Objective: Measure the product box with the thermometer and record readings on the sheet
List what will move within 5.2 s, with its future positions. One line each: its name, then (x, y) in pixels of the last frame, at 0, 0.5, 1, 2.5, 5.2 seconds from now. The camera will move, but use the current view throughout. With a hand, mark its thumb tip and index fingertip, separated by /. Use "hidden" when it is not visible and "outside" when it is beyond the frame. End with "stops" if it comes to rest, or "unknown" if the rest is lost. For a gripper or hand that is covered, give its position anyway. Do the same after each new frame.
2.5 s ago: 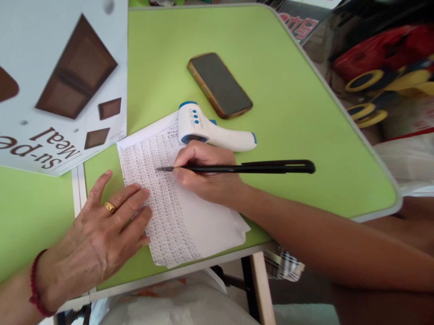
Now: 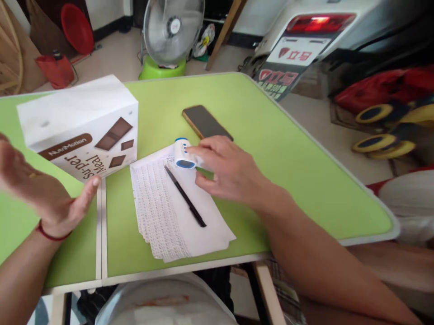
white NutriMotion product box: (85, 135) (92, 141) (110, 154) (116, 154) (90, 127)
white and blue infrared thermometer: (191, 156) (192, 156) hidden (153, 212) (196, 157)
black pen: (185, 196) (185, 196) (185, 196) (185, 196) (184, 184)

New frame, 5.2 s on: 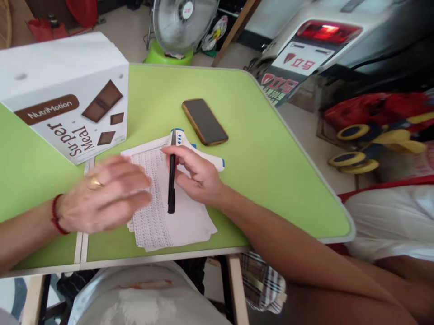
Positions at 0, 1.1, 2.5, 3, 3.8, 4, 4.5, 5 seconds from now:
black pen: (172, 176) (191, 170) (195, 169) (194, 170) (194, 170) (196, 170) (194, 171) (191, 172)
left hand: (146, 212)/(153, 210) (155, 223)/(159, 203) stops
right hand: (170, 170)/(159, 155) (162, 169)/(158, 169) (164, 169)/(161, 169) (164, 168)/(161, 169) (165, 168)/(163, 169) (165, 168)/(163, 169) (165, 168)/(162, 171) (162, 171)/(159, 172)

